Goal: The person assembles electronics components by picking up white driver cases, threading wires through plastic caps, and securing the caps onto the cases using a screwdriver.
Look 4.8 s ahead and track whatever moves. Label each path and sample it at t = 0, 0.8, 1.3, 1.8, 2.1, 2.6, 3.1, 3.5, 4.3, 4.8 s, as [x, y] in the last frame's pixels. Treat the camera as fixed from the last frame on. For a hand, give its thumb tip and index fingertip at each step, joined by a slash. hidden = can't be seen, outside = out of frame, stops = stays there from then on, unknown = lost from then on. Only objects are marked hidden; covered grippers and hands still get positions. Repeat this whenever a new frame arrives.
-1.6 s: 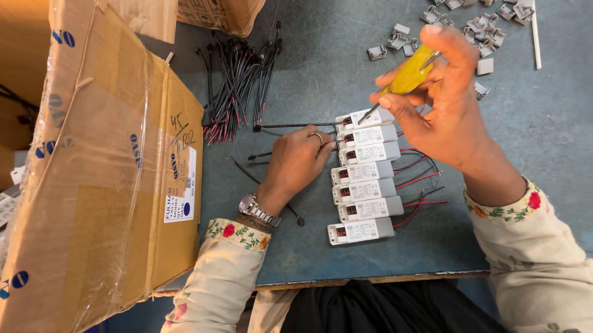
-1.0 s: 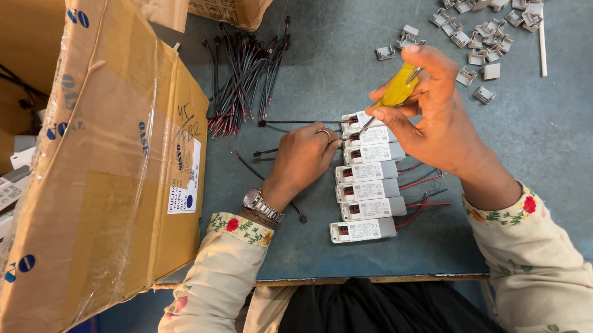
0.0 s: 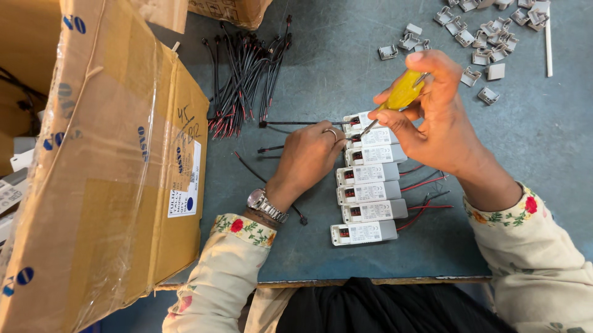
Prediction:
yellow screwdriver: [399, 96] [396, 100] [414, 93] [408, 107] [413, 116] [416, 116] [429, 105] [413, 97] [405, 95] [402, 112]
black connector wire: [269, 184] [269, 184] [269, 184] [269, 184] [271, 189] [274, 196] [323, 160] [312, 165] [304, 167] [303, 168]
left hand: [344, 143]/[340, 140] [347, 144]/[341, 143] [345, 144]/[340, 143] [254, 167]/[242, 164] [273, 192]/[254, 187] [277, 196]/[270, 199] [366, 157]/[365, 148] [340, 166]/[338, 160] [340, 166]/[335, 163] [339, 167]/[334, 164]
right hand: [381, 115]/[413, 61] [380, 120]/[409, 66] [399, 110]/[431, 54] [392, 117]/[418, 67] [391, 127]/[424, 79] [394, 130]/[431, 75] [404, 122]/[449, 59] [391, 118]/[428, 63] [385, 114]/[422, 63] [381, 137]/[413, 77]

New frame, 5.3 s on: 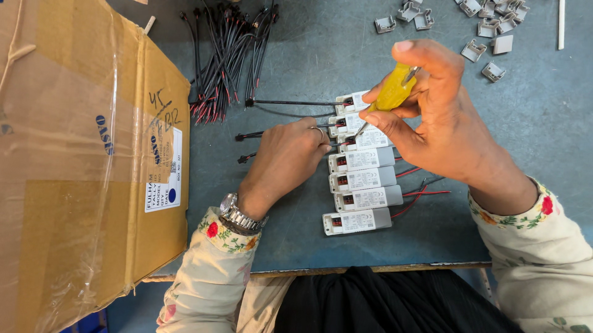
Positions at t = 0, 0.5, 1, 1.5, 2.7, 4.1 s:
yellow screwdriver: [391, 93] [394, 119] [393, 121] [393, 124] [411, 111] [436, 133]
bundle of black wires: [226, 63] [226, 63] [226, 63] [226, 63] [226, 63] [249, 46]
black connector wire: [289, 149] [291, 146] [291, 142] [295, 143] [291, 143] [325, 190]
left hand: [328, 148]/[322, 145] [331, 149]/[320, 149] [328, 150]/[325, 151] [333, 154]/[330, 159] [332, 153]/[325, 155] [271, 62]/[223, 13]
right hand: [369, 119]/[402, 51] [376, 137]/[408, 87] [374, 141]/[405, 89] [374, 143]/[401, 92] [386, 129]/[427, 74] [407, 153]/[453, 88]

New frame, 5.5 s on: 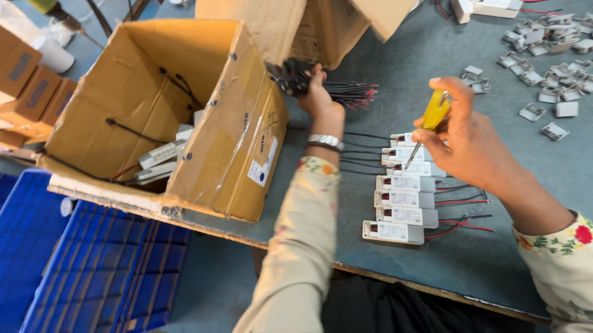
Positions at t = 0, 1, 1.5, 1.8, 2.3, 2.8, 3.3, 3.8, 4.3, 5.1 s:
yellow screwdriver: [432, 117] [431, 113] [432, 111] [428, 111] [432, 110] [447, 110] [423, 149] [417, 151] [428, 145] [426, 149]
bundle of black wires: [322, 87] [323, 129] stops
black connector wire: hidden hidden hidden hidden hidden [329, 89] [337, 167] [341, 171] [346, 173] [345, 165]
white driver case with lead: [415, 140] [415, 140] [414, 122] [412, 122] [413, 122] [408, 126] stops
left hand: [318, 70]/[310, 70] [308, 150]/[317, 153] [307, 107]/[309, 110] [304, 94]/[305, 94] [304, 98]/[303, 104] [336, 81]/[337, 78] [363, 158]/[361, 149] [373, 160]/[372, 153] [376, 168]/[375, 165] [370, 166]/[371, 165]
right hand: [417, 135]/[440, 84] [418, 131]/[438, 83] [417, 129]/[439, 81] [417, 128]/[435, 82] [419, 128]/[439, 79] [427, 129]/[461, 69] [392, 161]/[404, 139] [385, 160]/[399, 139] [388, 168]/[398, 138] [393, 165]/[405, 130]

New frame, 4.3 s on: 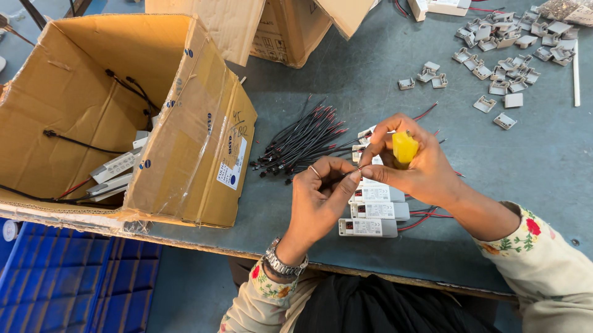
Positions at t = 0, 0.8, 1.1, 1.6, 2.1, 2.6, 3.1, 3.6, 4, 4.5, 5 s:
yellow screwdriver: [403, 148] [401, 151] [395, 154] [396, 148] [425, 98] [443, 83] [400, 98] [398, 98] [394, 99] [393, 98] [374, 115]
black connector wire: [326, 183] [325, 175] [323, 174] [323, 172] [323, 166] [331, 151] [340, 131] [310, 165] stops
left hand: [355, 175]/[354, 172] [350, 174]/[351, 173] [349, 173]/[349, 173] [349, 171]/[349, 171] [347, 162]/[346, 156] [351, 152]/[353, 146] [357, 137]/[353, 125] [341, 161]/[336, 164] [338, 165]/[334, 167] stops
right hand: [367, 173]/[374, 143] [372, 170]/[380, 135] [369, 171]/[378, 138] [372, 166]/[378, 133] [420, 108]/[414, 71] [425, 98]/[438, 67] [389, 118]/[397, 76] [389, 122]/[399, 69] [385, 121]/[394, 70] [387, 119]/[389, 71] [368, 138]/[373, 88]

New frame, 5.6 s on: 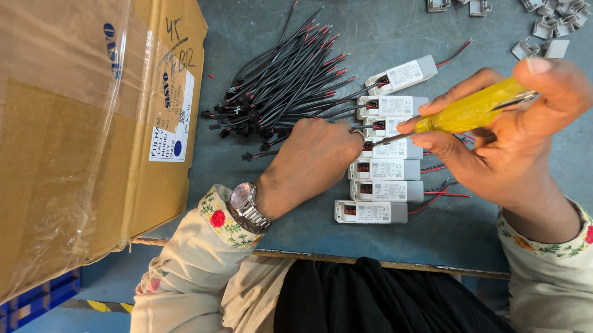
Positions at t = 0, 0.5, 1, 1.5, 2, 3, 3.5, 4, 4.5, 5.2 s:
yellow screwdriver: [460, 113] [434, 147] [466, 129] [474, 122] [469, 113] [463, 125] [470, 128] [466, 130] [466, 119] [470, 119]
black connector wire: [302, 148] [308, 151] [321, 154] [344, 162] stops
black connector wire: hidden hidden hidden hidden hidden hidden hidden hidden [334, 186] [315, 162]
left hand: [344, 148]/[345, 150] [349, 151]/[348, 151] [356, 152]/[351, 152] [341, 86]/[332, 87] [351, 161]/[340, 150] [340, 134]/[341, 121] [322, 120]/[335, 116] [348, 112]/[346, 107] [357, 181]/[359, 169] [344, 172]/[346, 168]
right hand: [423, 133]/[501, 68] [400, 156]/[460, 113] [428, 145]/[518, 98] [434, 144]/[520, 83] [422, 137]/[513, 68] [420, 143]/[506, 91] [425, 146]/[515, 96] [422, 147]/[507, 94] [418, 139]/[516, 76] [417, 132]/[523, 75]

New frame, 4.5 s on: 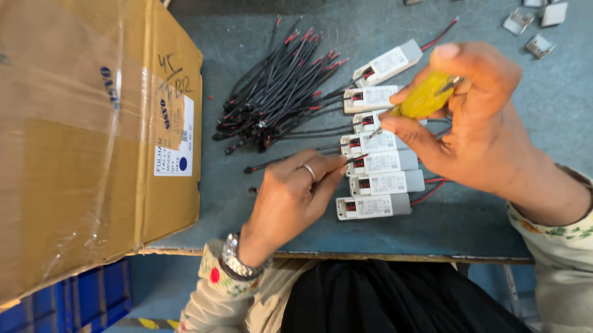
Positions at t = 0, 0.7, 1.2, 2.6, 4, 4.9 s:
yellow screwdriver: [423, 98] [422, 97] [425, 92] [392, 149] [414, 129] [404, 122]
black connector wire: [308, 176] [294, 157] [291, 158] [287, 158] [290, 171] [290, 171]
black connector wire: hidden hidden hidden hidden [249, 68] [295, 207]
left hand: [341, 172]/[341, 160] [333, 166]/[334, 162] [332, 165]/[332, 162] [329, 174]/[329, 167] [271, 58]/[264, 58] [331, 194]/[331, 188]
right hand: [390, 124]/[446, 50] [387, 118]/[445, 49] [393, 116]/[446, 34] [374, 155]/[402, 117] [382, 155]/[431, 90] [372, 142]/[421, 83]

